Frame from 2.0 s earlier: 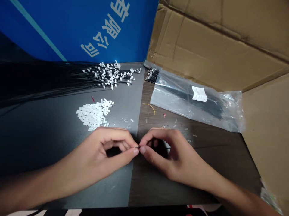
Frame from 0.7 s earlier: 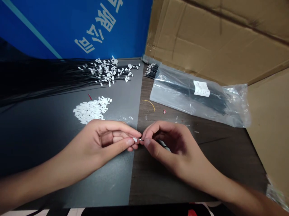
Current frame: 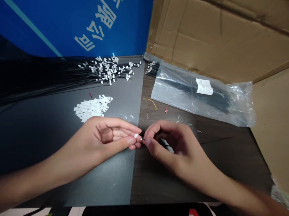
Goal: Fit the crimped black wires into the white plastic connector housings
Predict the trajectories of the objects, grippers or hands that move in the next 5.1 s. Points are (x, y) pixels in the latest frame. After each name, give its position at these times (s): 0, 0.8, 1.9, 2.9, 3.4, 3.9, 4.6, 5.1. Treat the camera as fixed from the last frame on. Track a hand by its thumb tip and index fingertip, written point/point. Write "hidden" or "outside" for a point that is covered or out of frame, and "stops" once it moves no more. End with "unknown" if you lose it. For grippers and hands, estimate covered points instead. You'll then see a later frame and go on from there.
white connector housing: (136, 136) (137, 140) (138, 147) (137, 144) (138, 145) (138, 143) (95, 96) (65, 63)
crimped black wire: (166, 146) (166, 147) (167, 148) (165, 146) (165, 147) (165, 145) (114, 164) (5, 85)
left hand: (140, 140)/(141, 134) (140, 141)/(141, 137) (136, 145)/(148, 151) (136, 142)/(148, 149) (135, 142)/(148, 149) (136, 140)/(150, 144) (109, 106)/(106, 116) (65, 39)/(79, 51)
right hand: (138, 148)/(146, 148) (141, 145)/(145, 152) (140, 153)/(146, 158) (137, 153)/(142, 154) (130, 156)/(144, 156) (131, 154)/(144, 155) (189, 76)/(195, 111) (138, 75)/(142, 70)

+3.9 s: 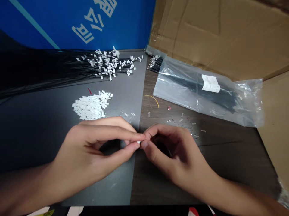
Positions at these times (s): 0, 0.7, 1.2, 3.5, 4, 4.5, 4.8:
white connector housing: (139, 142) (93, 91) (60, 53) hidden hidden hidden hidden
crimped black wire: (168, 145) (112, 168) outside hidden hidden hidden hidden
crimped black wire: hidden hidden hidden (236, 72) (206, 146) (193, 143) (200, 144)
left hand: (137, 139)/(152, 144) (106, 101)/(103, 113) (57, 24)/(76, 40) (140, 145)/(143, 151) (137, 141)/(138, 139) (136, 140)/(134, 142) (136, 142)/(138, 144)
right hand: (131, 154)/(145, 155) (199, 69)/(202, 109) (140, 70)/(144, 65) (170, 89)/(167, 89) (141, 132)/(138, 126) (146, 139)/(138, 142) (149, 144)/(135, 146)

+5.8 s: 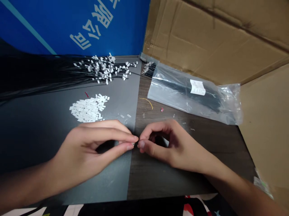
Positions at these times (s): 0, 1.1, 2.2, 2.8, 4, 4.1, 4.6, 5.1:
white connector housing: (134, 144) (132, 138) (133, 140) (133, 141) (132, 143) (132, 141) (133, 144) (131, 146)
crimped black wire: (165, 142) (165, 147) (166, 147) (166, 147) (162, 147) (161, 146) (161, 148) (163, 150)
left hand: (132, 142)/(141, 147) (133, 142)/(138, 138) (132, 138)/(141, 142) (132, 140)/(143, 143) (132, 139)/(143, 146) (131, 138)/(142, 143) (132, 141)/(142, 145) (130, 142)/(136, 149)
right hand: (131, 149)/(140, 154) (140, 141)/(139, 150) (138, 144)/(137, 153) (139, 144)/(139, 152) (133, 145)/(136, 153) (133, 146)/(136, 152) (128, 154)/(139, 151) (127, 149)/(134, 145)

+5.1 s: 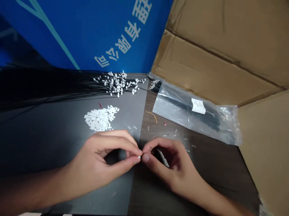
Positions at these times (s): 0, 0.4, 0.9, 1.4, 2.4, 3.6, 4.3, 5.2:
white connector housing: (139, 157) (134, 149) (132, 146) (134, 155) (135, 151) (133, 151) (133, 151) hidden
crimped black wire: (168, 164) (156, 159) (151, 160) (151, 171) (142, 179) (129, 177) (128, 180) hidden
crimped black wire: (145, 90) (141, 90) (108, 80) (76, 83) (116, 52) (133, 88) (132, 80) (157, 116)
left hand: (137, 153)/(144, 161) (138, 162)/(135, 151) (136, 165)/(135, 147) (139, 165)/(137, 153) (136, 160)/(137, 152) (138, 173)/(137, 152) (139, 165)/(137, 153) unknown
right hand: (135, 160)/(141, 157) (143, 96)/(140, 99) (93, 77)/(88, 79) (54, 78)/(52, 85) (83, 4)/(74, 11) (119, 81)/(114, 81) (104, 68)/(112, 66) unknown

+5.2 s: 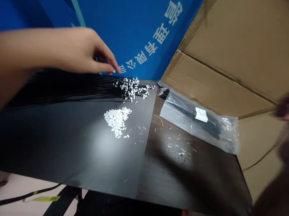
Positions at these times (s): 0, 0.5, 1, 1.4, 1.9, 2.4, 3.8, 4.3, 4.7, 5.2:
crimped black wire: (165, 118) (184, 147) (174, 152) (173, 164) (199, 163) (159, 145) (175, 156) (175, 161) (175, 162) (177, 163)
white connector housing: hidden hidden hidden hidden hidden hidden (131, 129) (142, 141) (144, 149) (146, 148)

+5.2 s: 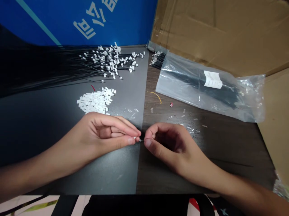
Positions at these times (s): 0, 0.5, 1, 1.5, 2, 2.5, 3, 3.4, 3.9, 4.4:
white connector housing: (135, 138) (137, 140) (138, 141) (137, 141) (136, 141) (137, 140) (137, 139) (139, 141) stops
left hand: (141, 141)/(140, 138) (142, 145)/(138, 144) (142, 145)/(139, 142) (139, 145)/(137, 142) (139, 144)/(136, 145) (139, 143)/(139, 146) (140, 142)/(138, 143) (143, 145)/(141, 144) (142, 142)/(143, 142) (141, 144)/(142, 145)
right hand: (131, 151)/(148, 147) (129, 152)/(146, 150) (131, 155)/(146, 149) (133, 156)/(145, 149) (133, 155)/(145, 149) (132, 154)/(145, 149) (133, 157)/(145, 149) (132, 155)/(149, 149) (135, 159)/(148, 151) (134, 159)/(147, 153)

